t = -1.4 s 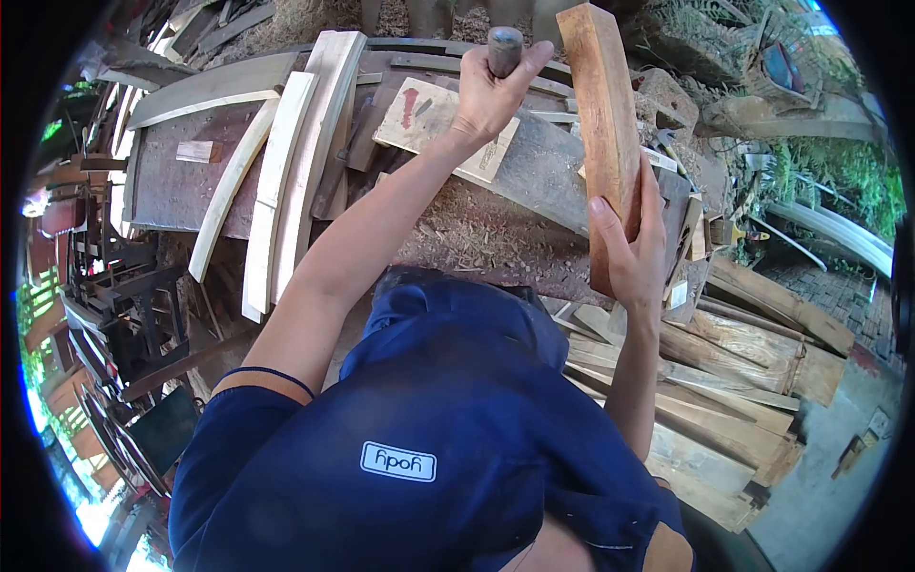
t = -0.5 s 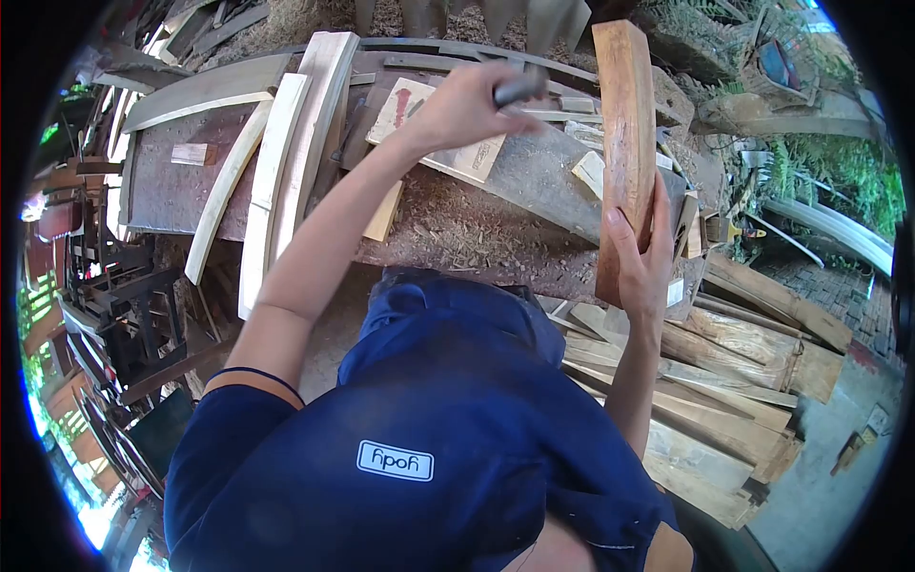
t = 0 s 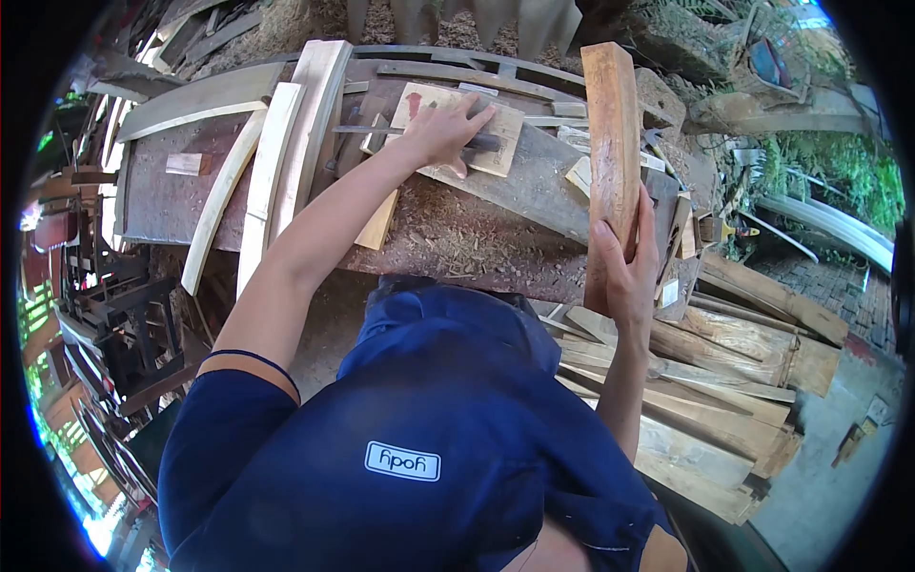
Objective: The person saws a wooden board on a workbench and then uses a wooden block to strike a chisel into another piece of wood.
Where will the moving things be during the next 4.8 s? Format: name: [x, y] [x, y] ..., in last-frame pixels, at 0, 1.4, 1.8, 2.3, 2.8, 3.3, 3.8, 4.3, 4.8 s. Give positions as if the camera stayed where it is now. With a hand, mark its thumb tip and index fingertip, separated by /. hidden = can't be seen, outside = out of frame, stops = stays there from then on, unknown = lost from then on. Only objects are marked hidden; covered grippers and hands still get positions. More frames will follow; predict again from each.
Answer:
long curved brown wooden block: [613, 169] [637, 175] [674, 190] [670, 188] [656, 144] [658, 146] [646, 150] [641, 131] [641, 130]
chisel with dark wooden handle: [436, 137] [556, 85] [600, 188] [605, 163] [593, 159] [547, 96] [518, 68] [585, 146] [550, 96]
left hand: [456, 174]/[493, 107] [602, 85]/[579, 101] [621, 198]/[621, 183] [627, 170]/[618, 156] [612, 165]/[610, 149] [589, 94]/[575, 106] [558, 58]/[536, 85] [616, 148]/[606, 139] [586, 91]/[565, 105]
right hand: [601, 225]/[641, 185] [621, 227]/[656, 192] [656, 230]/[678, 206] [652, 230]/[674, 206] [649, 220]/[698, 172] [630, 208]/[682, 162] [619, 218]/[667, 179] [634, 206]/[686, 158] [618, 203]/[674, 154]

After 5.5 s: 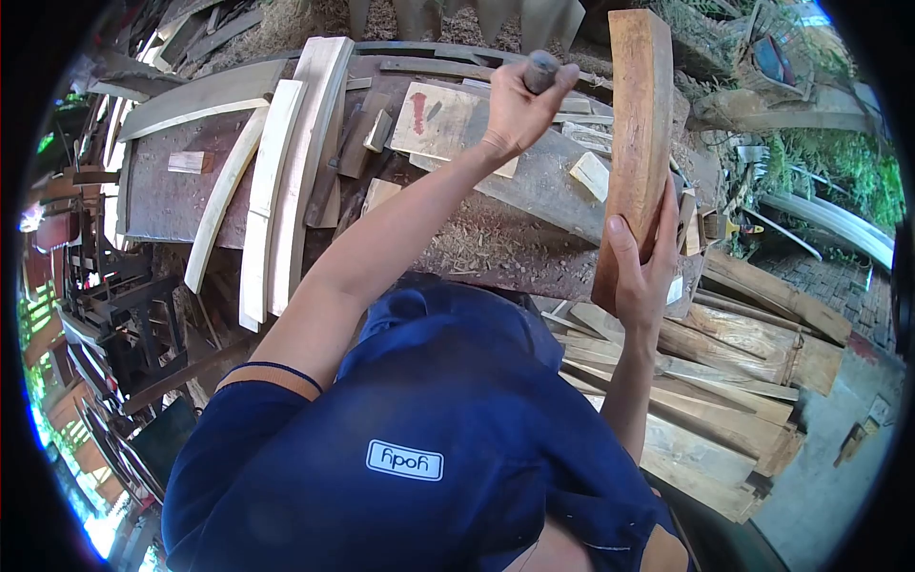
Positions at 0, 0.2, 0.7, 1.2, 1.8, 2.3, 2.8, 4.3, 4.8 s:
long curved brown wooden block: [639, 154] [716, 153] [632, 123] [655, 153] [643, 131] [653, 142] [654, 158] [717, 168] [652, 124]
chisel with dark wooden handle: [535, 82] [580, 130] [585, 144] [520, 68] [580, 155] [545, 88] [533, 84] [562, 119] [583, 158]
left hand: [580, 74]/[560, 100] [614, 135]/[608, 127] [614, 153]/[608, 139] [565, 65]/[545, 83] [612, 166]/[606, 149] [585, 90]/[573, 104] [575, 84]/[560, 105] [600, 113]/[585, 123] [607, 167]/[607, 150]
right hand: [618, 219]/[671, 172] [666, 225]/[717, 175] [621, 218]/[676, 160] [624, 227]/[679, 183] [639, 228]/[699, 178] [620, 226]/[683, 174] [625, 234]/[682, 187] [672, 234]/[719, 187] [644, 230]/[712, 181]

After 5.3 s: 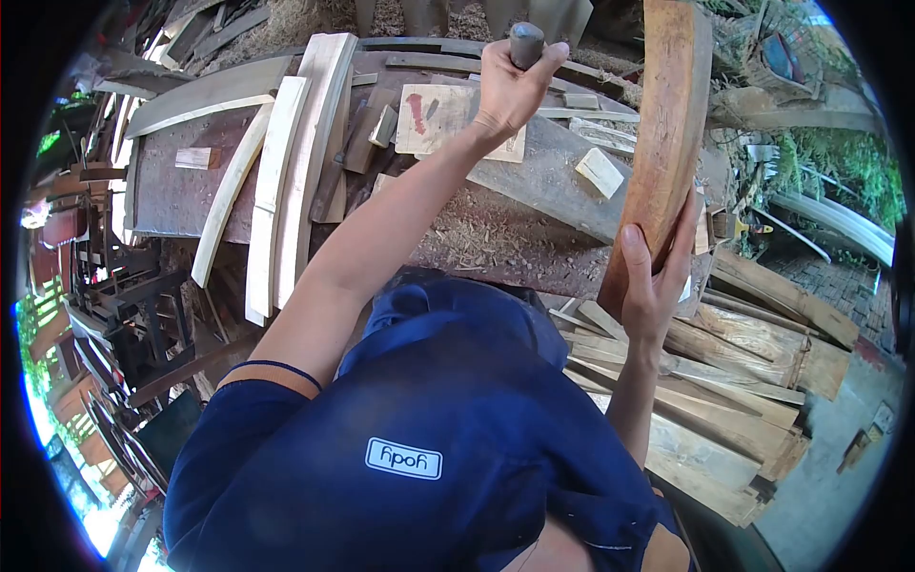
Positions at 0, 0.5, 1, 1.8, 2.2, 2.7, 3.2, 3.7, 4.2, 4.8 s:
long curved brown wooden block: [668, 146] [681, 144] [691, 109] [640, 134] [616, 107] [634, 117] [642, 138] [638, 117] [651, 123] [641, 136]
chisel with dark wooden handle: [522, 57] [549, 90] [574, 121] [523, 67] [571, 124] [568, 127] [527, 71] [582, 140] [568, 127] [530, 80]
left hand: [564, 51]/[546, 77] [587, 80]/[576, 97] [600, 122]/[601, 110] [561, 57]/[541, 85] [604, 120]/[598, 113] [605, 130]/[602, 123] [569, 65]/[553, 90] [614, 146]/[615, 132] [607, 138]/[601, 131] [575, 83]/[555, 103]
right hand: [630, 227]/[690, 183] [654, 217]/[711, 169] [649, 187]/[722, 125] [617, 210]/[675, 162] [623, 201]/[678, 133] [615, 204]/[676, 143] [615, 215]/[675, 168] [643, 214]/[703, 153] [626, 208]/[682, 151] [615, 216]/[671, 166]

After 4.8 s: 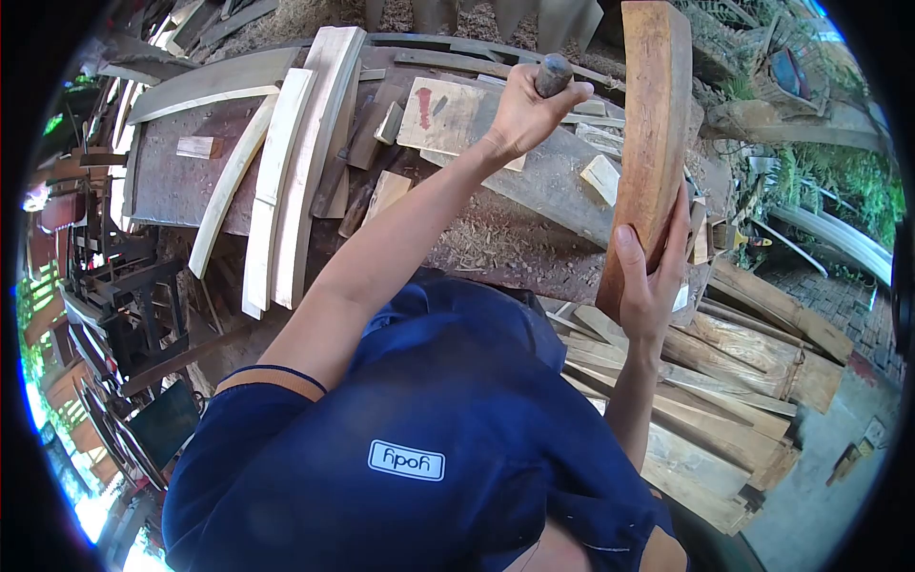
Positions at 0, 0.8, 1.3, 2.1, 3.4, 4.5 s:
long curved brown wooden block: [653, 149] [647, 135] [659, 156] [664, 163] [596, 107] [625, 156]
chisel with dark wooden handle: [545, 86] [590, 181] [484, 54] [506, 69] [547, 120] [429, 108]
flat wooden board with red mark: [465, 122] [465, 122] [465, 122] [465, 122] [465, 122] [490, 125]
left hand: [590, 92]/[569, 110] [617, 192]/[624, 178] [531, 40]/[516, 63] [557, 56]/[539, 69] [569, 125]/[555, 91] [445, 145]/[499, 93]
right hand: [624, 227]/[681, 180] [628, 232]/[688, 171] [623, 236]/[683, 188] [628, 238]/[687, 193] [596, 192]/[651, 115] [608, 222]/[658, 173]

